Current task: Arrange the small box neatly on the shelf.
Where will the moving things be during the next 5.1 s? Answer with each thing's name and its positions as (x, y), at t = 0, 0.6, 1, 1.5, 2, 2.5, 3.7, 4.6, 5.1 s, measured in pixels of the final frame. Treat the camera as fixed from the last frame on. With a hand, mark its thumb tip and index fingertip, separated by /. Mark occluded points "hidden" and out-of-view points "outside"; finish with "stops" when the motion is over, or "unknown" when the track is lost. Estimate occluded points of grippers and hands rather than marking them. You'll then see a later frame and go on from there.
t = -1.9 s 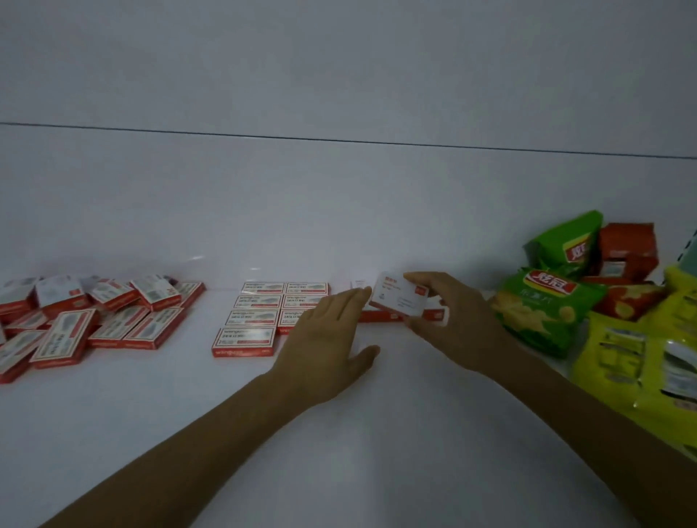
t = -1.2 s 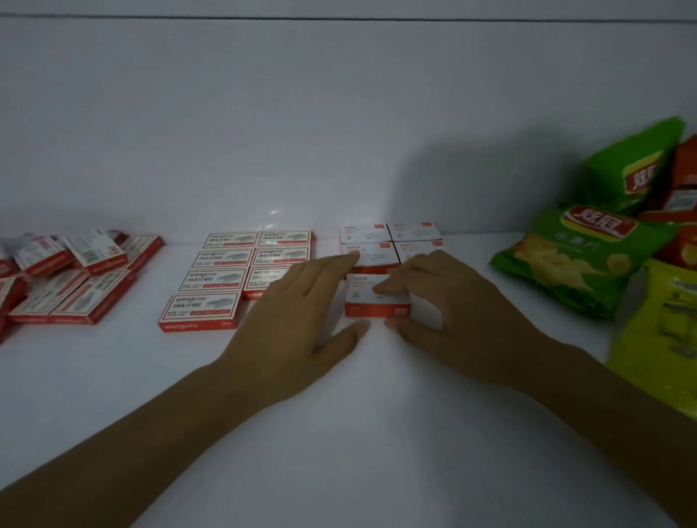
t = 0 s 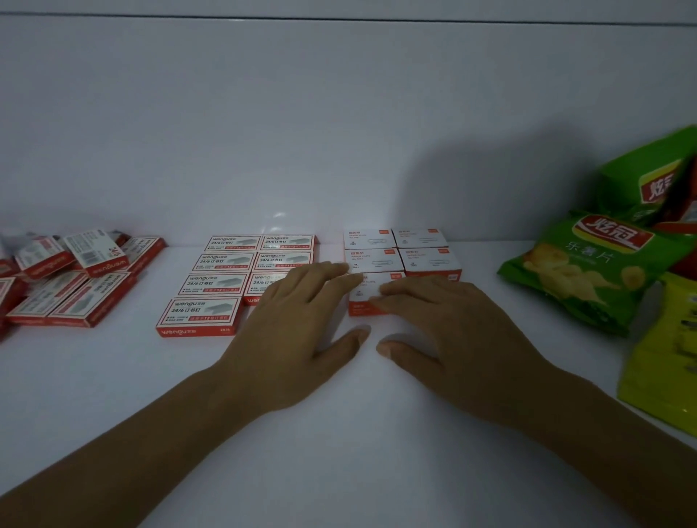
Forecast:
red and white staple box: (8, 296) (8, 296) (8, 296) (8, 296) (8, 296) (3, 316) outside outside (218, 309)
left hand: (367, 326)/(360, 274) (352, 326)/(345, 267) (141, 404)/(133, 310) outside outside outside outside outside (139, 345)/(156, 269)
right hand: (380, 338)/(377, 303) (372, 312)/(368, 282) (193, 368)/(194, 300) outside outside outside outside outside (162, 362)/(218, 269)

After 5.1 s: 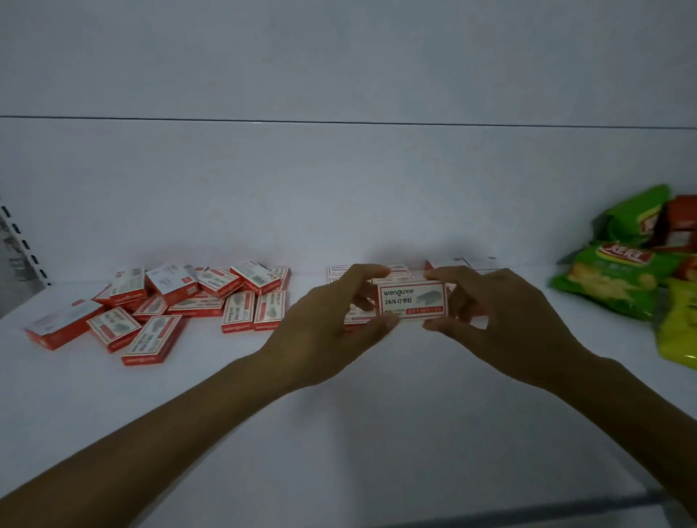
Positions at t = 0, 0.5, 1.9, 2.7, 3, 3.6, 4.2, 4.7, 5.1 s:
red and white staple box: (412, 300) (414, 325) (407, 313) stops
red and white staple box: (153, 339) (153, 339) (153, 339) (153, 339) (153, 339) (153, 339) (151, 349) (147, 305) (151, 315)
left hand: (393, 316)/(391, 272) (443, 343)/(404, 287) (419, 335)/(393, 297) (369, 321)/(359, 295) (244, 346)/(248, 322) (128, 335)/(148, 306) (139, 349)/(158, 316) (127, 347)/(112, 277) (118, 338)/(127, 291)
right hand: (425, 320)/(420, 273) (428, 335)/(420, 304) (427, 350)/(411, 320) (383, 315)/(378, 292) (275, 331)/(283, 311) (128, 363)/(149, 310) (130, 364)/(162, 318) (149, 321)/(162, 276) (148, 332)/(168, 287)

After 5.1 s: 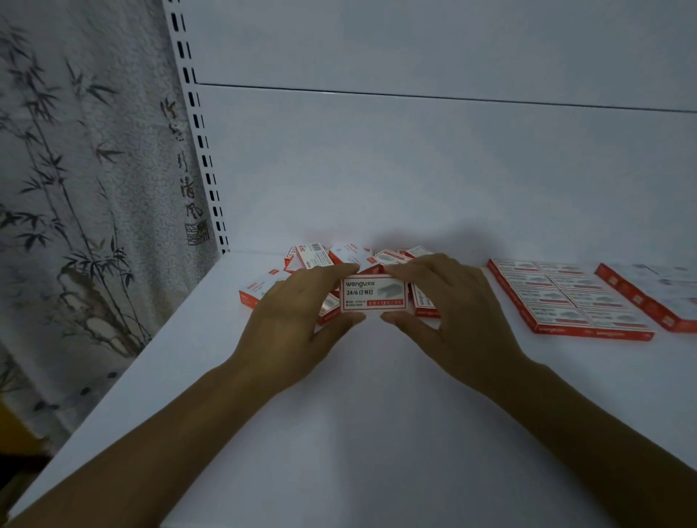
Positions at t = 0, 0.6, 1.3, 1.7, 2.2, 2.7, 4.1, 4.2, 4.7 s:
red and white staple box: (375, 293) (552, 269) (524, 258) stops
white and red paper clip box: (353, 257) (353, 257) (353, 257) (353, 257) (353, 257) (353, 257) (366, 263) (374, 271) (370, 270)
left hand: (362, 313)/(354, 267) (543, 305)/(531, 231) (591, 302)/(554, 277) (574, 299)/(537, 279) (570, 290)/(520, 266) (586, 286)/(532, 260) (357, 293)/(343, 243) (362, 296)/(349, 237) (353, 292)/(342, 242)
right hand: (382, 310)/(391, 267) (564, 292)/(565, 254) (534, 267)/(527, 248) (538, 266)/(521, 256) (536, 262)/(521, 259) (543, 260)/(530, 244) (366, 282)/(374, 253) (376, 295)/(384, 259) (377, 286)/(382, 239)

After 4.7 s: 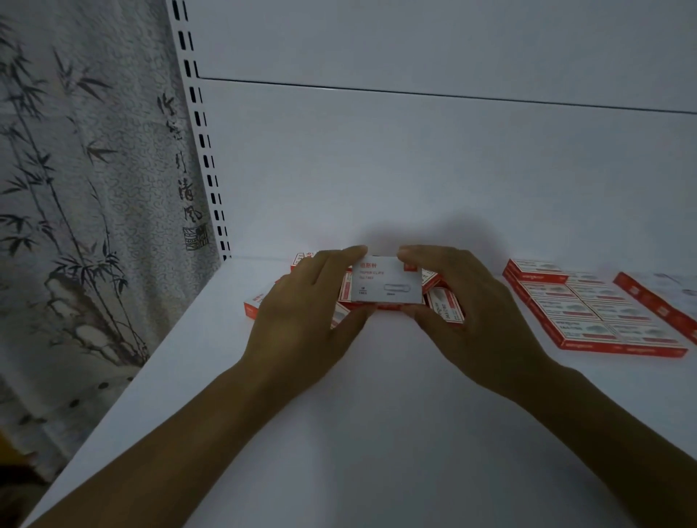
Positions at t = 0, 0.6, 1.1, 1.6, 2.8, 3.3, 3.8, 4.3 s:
white and red paper clip box: (387, 281) (387, 285) (427, 251) outside outside outside outside outside
left hand: (372, 307)/(359, 251) (377, 310)/(357, 255) (393, 304)/(378, 228) (695, 378)/(682, 293) outside outside outside outside
right hand: (400, 301)/(405, 250) (394, 308)/(404, 260) (436, 279)/(450, 216) outside outside outside outside outside

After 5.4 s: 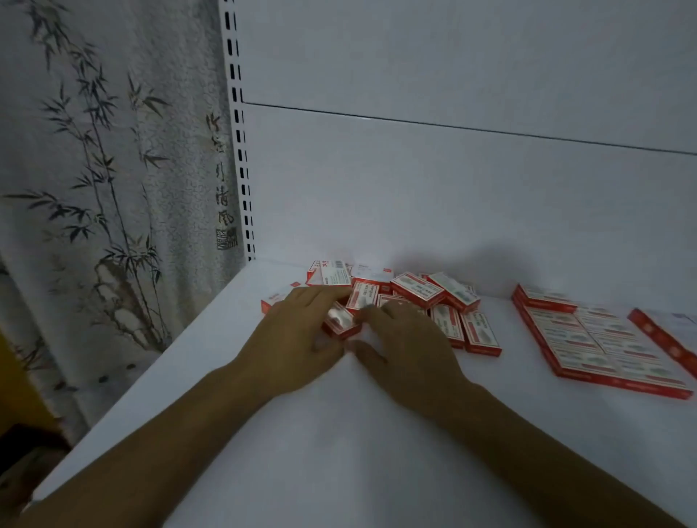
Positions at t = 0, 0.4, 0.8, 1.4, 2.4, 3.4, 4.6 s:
red and white staple box: (340, 319) (354, 329) (356, 331) (370, 301) (487, 301) (613, 313) (601, 305)
left hand: (349, 339)/(351, 290) (353, 340)/(357, 297) (359, 344)/(361, 292) (357, 332)/(345, 259) (456, 344)/(447, 274) (649, 358)/(606, 325) (644, 355)/(602, 335)
right hand: (349, 340)/(356, 317) (360, 343)/(376, 328) (358, 347)/(368, 305) (378, 315)/(389, 279) (493, 318)/(503, 277) (622, 323)/(611, 302) (610, 324)/(592, 313)

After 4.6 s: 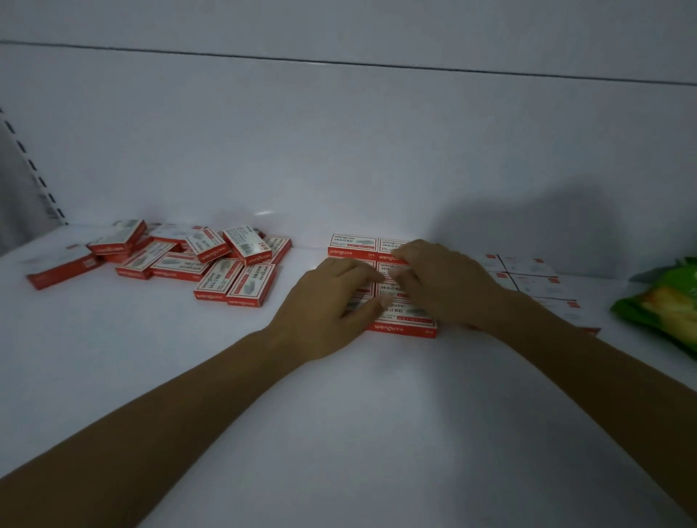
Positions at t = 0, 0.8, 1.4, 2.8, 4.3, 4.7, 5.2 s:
red and white staple box: (219, 279) (219, 279) (219, 306) (208, 318) (360, 260) (348, 263) (348, 262)
left hand: (388, 296)/(381, 280) (158, 319)/(177, 260) (161, 334)/(186, 269) (158, 340)/(180, 271) (351, 295)/(341, 235) (343, 291)/(334, 241) (340, 287)/(333, 241)
right hand: (390, 268)/(392, 258) (158, 313)/(181, 266) (147, 333)/(195, 286) (140, 342)/(187, 293) (352, 266)/(371, 248) (348, 282)/(356, 269) (339, 269)/(350, 263)

